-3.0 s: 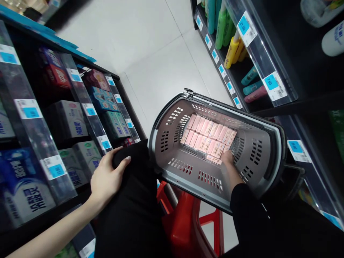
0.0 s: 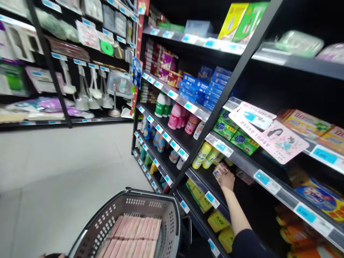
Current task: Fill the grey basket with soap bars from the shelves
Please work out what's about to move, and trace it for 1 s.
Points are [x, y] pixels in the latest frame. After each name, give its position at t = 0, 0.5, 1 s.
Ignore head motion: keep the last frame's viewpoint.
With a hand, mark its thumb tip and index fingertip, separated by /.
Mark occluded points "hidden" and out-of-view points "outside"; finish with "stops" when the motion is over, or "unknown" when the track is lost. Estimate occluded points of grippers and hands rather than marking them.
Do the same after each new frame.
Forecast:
pink wrapped soap bar: [220, 171] [212, 188] outside
right hand: [221, 177]/[224, 173] [218, 199]/[219, 189] [251, 252]/[232, 257]

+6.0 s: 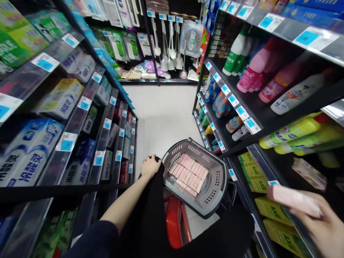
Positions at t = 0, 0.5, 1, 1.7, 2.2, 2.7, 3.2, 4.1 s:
pink wrapped soap bar: [294, 201] [222, 199] [194, 170] [171, 178] [174, 181] [175, 178] [173, 178] [173, 181]
left hand: [159, 159]/[155, 157] [159, 159]/[155, 156] [157, 162]/[154, 158] [152, 161]/[150, 159] [153, 161]/[150, 158] stops
right hand: [290, 201]/[291, 193] [223, 185]/[209, 185] [194, 170]/[196, 168] [173, 180]/[172, 176] [174, 181]/[173, 179] [177, 180]/[175, 178] [173, 181]/[173, 178] [169, 181]/[169, 182]

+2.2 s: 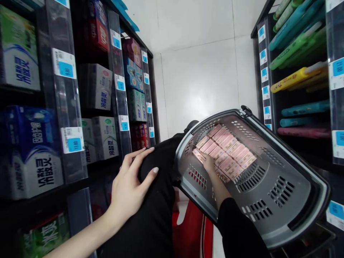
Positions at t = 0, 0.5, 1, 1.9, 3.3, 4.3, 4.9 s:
right hand: [201, 157]/[199, 153] [204, 157]/[202, 152] [199, 158]/[199, 152] [193, 155]/[194, 155] [195, 152]/[194, 150] [203, 158]/[206, 150] [202, 148]/[203, 143]

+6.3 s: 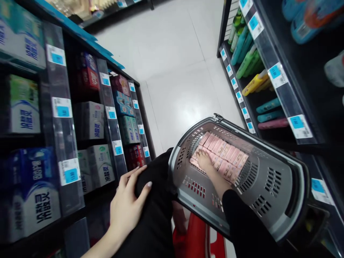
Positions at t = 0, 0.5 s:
right hand: [198, 157]/[197, 151] [201, 150]/[201, 145]

